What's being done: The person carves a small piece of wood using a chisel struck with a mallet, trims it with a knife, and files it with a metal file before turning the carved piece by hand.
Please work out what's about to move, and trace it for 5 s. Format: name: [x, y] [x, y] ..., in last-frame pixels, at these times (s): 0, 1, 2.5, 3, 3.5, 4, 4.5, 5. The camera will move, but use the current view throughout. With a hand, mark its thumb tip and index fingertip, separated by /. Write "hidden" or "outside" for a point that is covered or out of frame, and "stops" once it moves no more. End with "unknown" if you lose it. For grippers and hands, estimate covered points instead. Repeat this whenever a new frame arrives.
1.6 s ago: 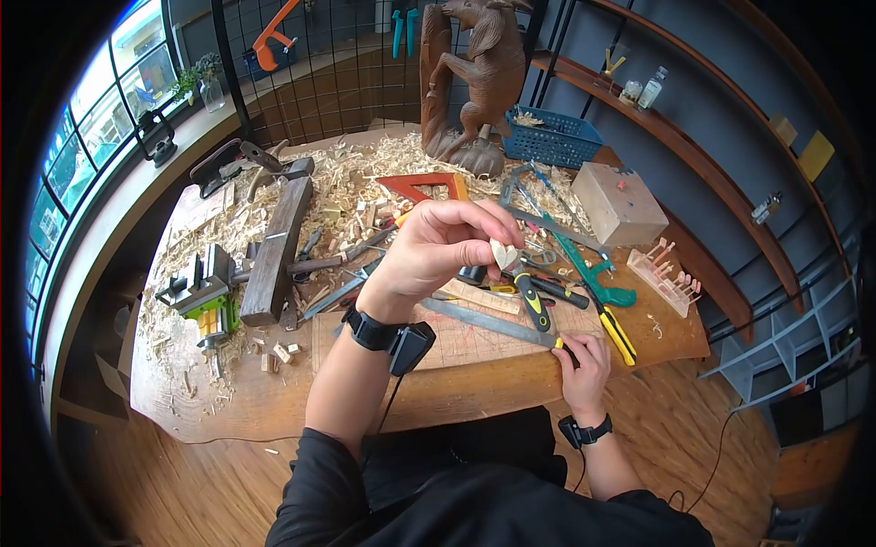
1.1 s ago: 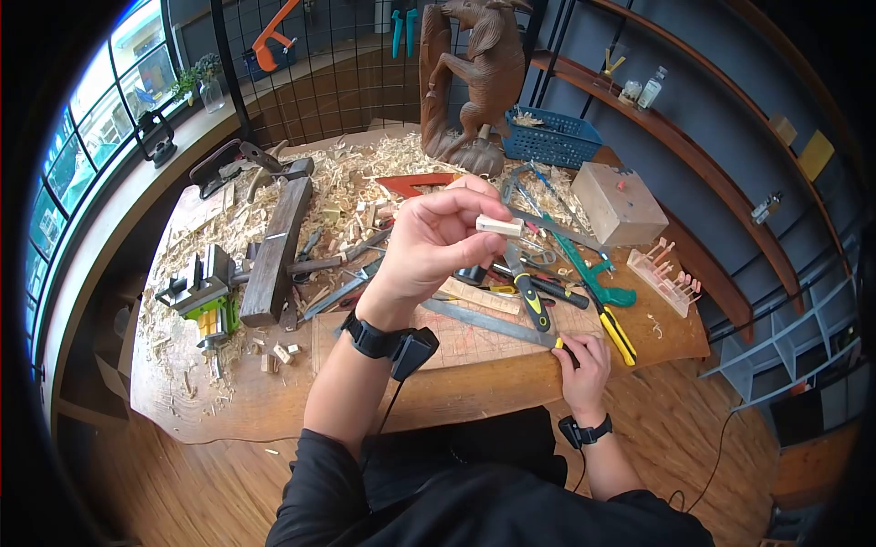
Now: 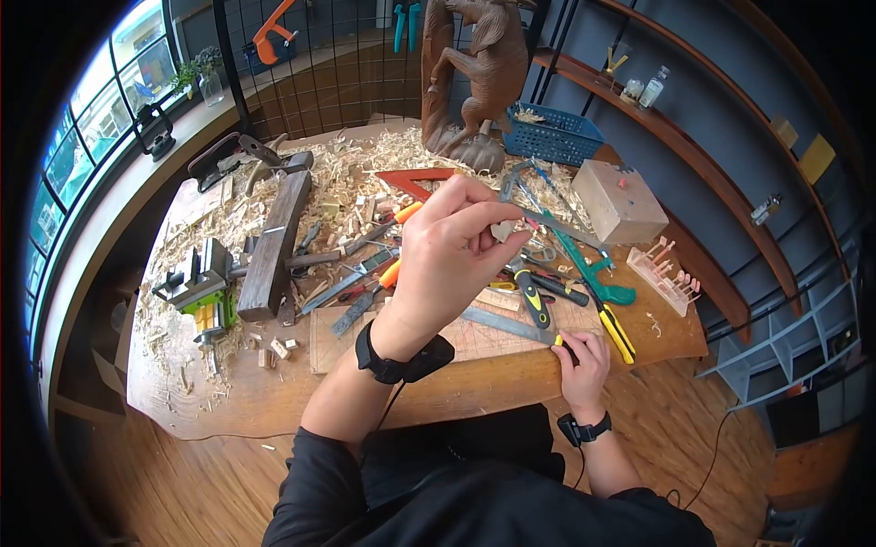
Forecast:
small heart-shaped wood piece: [509, 228] [520, 223] [521, 224] [516, 246] [516, 242] [515, 244] [518, 254] [520, 263]
left hand: [521, 236]/[517, 218] [526, 236]/[520, 208] [512, 228]/[528, 205] [508, 248]/[526, 227] [510, 239]/[521, 228] [507, 247]/[525, 224] [514, 255]/[522, 237] [513, 279]/[520, 250]

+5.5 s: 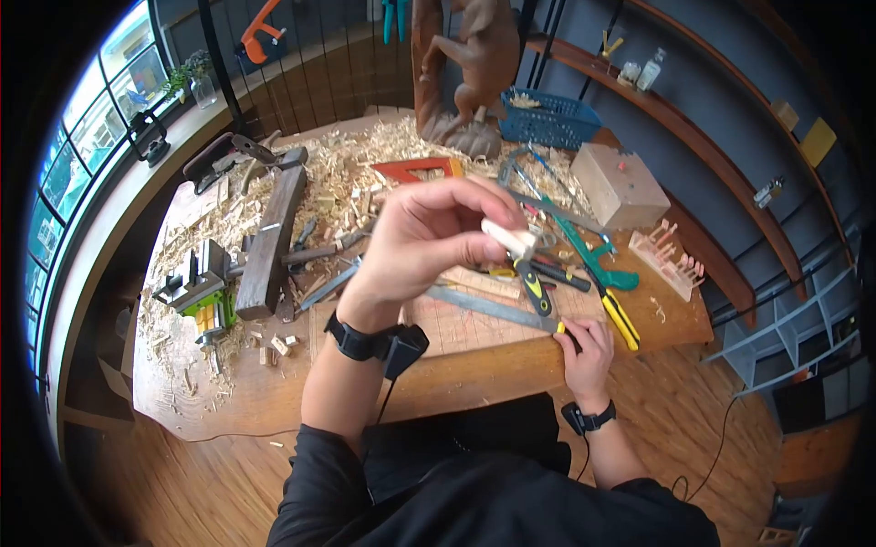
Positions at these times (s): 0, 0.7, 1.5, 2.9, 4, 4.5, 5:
small heart-shaped wood piece: [509, 238] [492, 234] [430, 342] [434, 346] stops
thin needle file with red handle: [357, 282] [357, 282] [357, 282] [357, 282] [357, 282] [357, 277] [352, 232]
left hand: [499, 256]/[508, 220] [479, 255]/[471, 208] [429, 351]/[427, 340] [435, 351]/[433, 340] stops
right hand: [559, 335]/[566, 321] [560, 333]/[569, 320] [582, 318]/[585, 301] [566, 256]/[567, 248] [360, 239]/[361, 239] [370, 256]/[371, 255] [351, 211]/[359, 211]

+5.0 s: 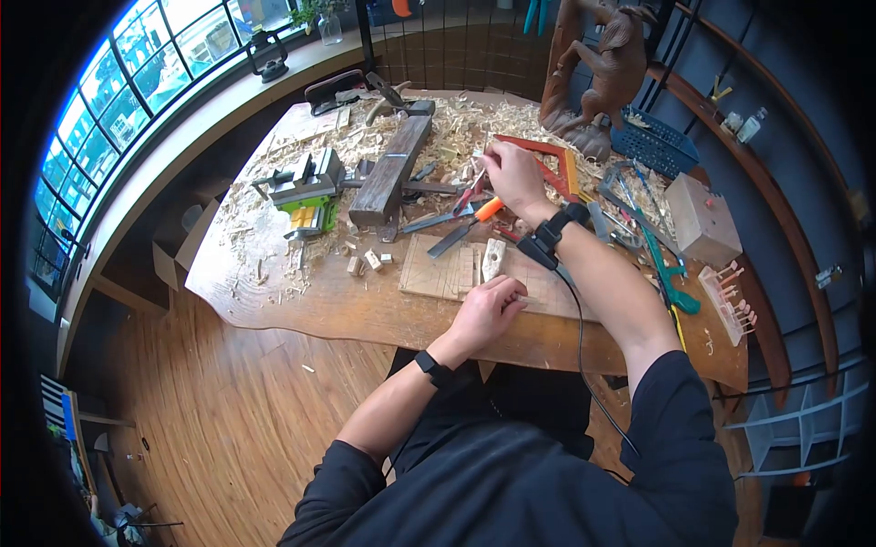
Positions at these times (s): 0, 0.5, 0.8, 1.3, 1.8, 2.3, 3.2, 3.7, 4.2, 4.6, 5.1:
small heart-shaped wood piece: [523, 299] [527, 301] [531, 296] [545, 309] [545, 304] [541, 307] [545, 301] stops
thin needle file with red handle: [478, 179] [573, 180] [586, 288] [571, 320] [566, 314] stops
left hand: [522, 304]/[521, 295] [524, 306]/[524, 297] [531, 301]/[532, 291] [533, 313]/[538, 300] [534, 307]/[541, 289] [534, 308]/[540, 291] [541, 308]/[549, 293] stops
right hand: [483, 161]/[488, 164] [571, 180]/[566, 185] [594, 285]/[588, 281] [591, 334]/[583, 322] [580, 328]/[573, 314] [573, 331]/[567, 316] [576, 328]/[569, 312] [579, 331]/[571, 316] [582, 333]/[573, 317] [578, 328]/[567, 312] [580, 329]/[565, 311]

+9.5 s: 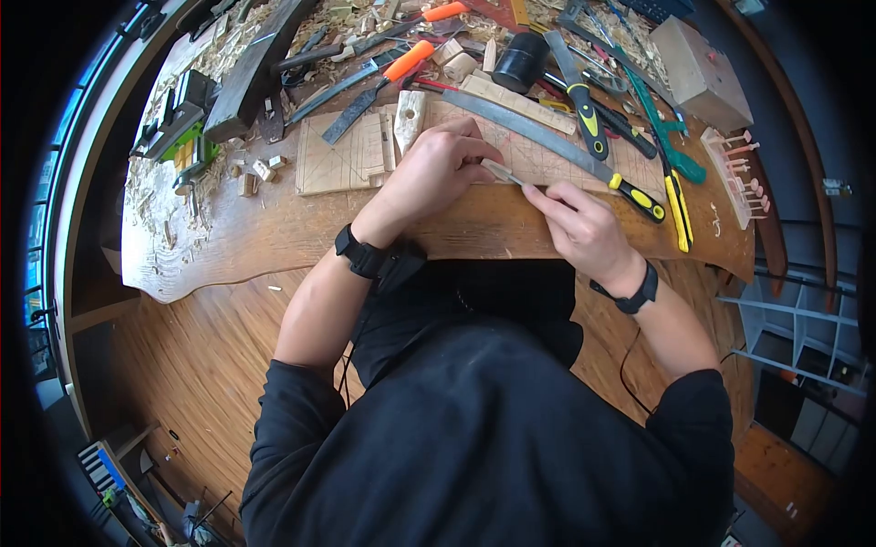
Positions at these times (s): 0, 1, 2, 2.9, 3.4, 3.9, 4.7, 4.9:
thin needle file with red handle: [521, 185] [516, 182] [507, 177] [523, 187] [514, 180] [514, 182] [525, 189] [504, 177]

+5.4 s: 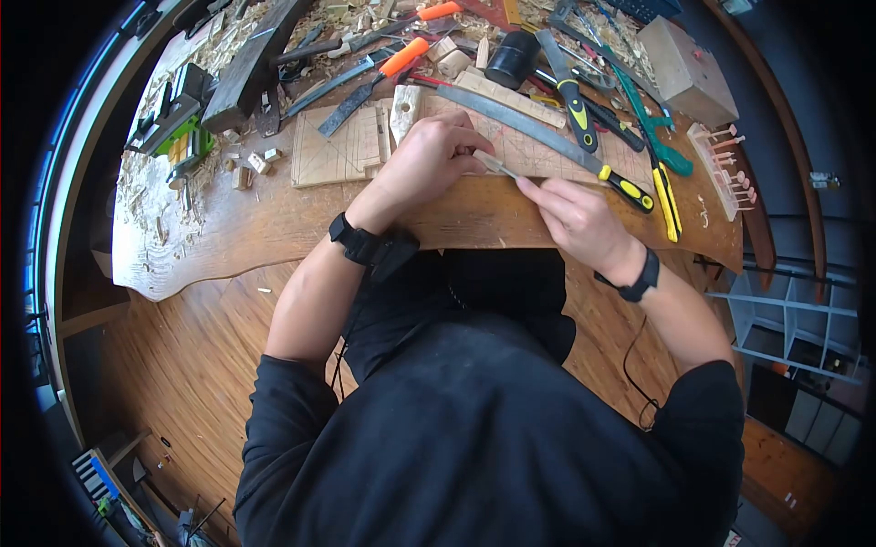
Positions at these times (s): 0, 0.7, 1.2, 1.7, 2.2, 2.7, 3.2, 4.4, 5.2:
small heart-shaped wood piece: [487, 160] outside outside outside outside outside outside outside outside
thin needle file with red handle: [516, 176] [612, 6] outside outside outside outside hidden hidden hidden
left hand: [481, 168]/[488, 150] outside outside outside outside outside outside outside outside
right hand: [549, 207]/[523, 182] [617, 33]/[614, 2] outside outside outside outside outside outside outside

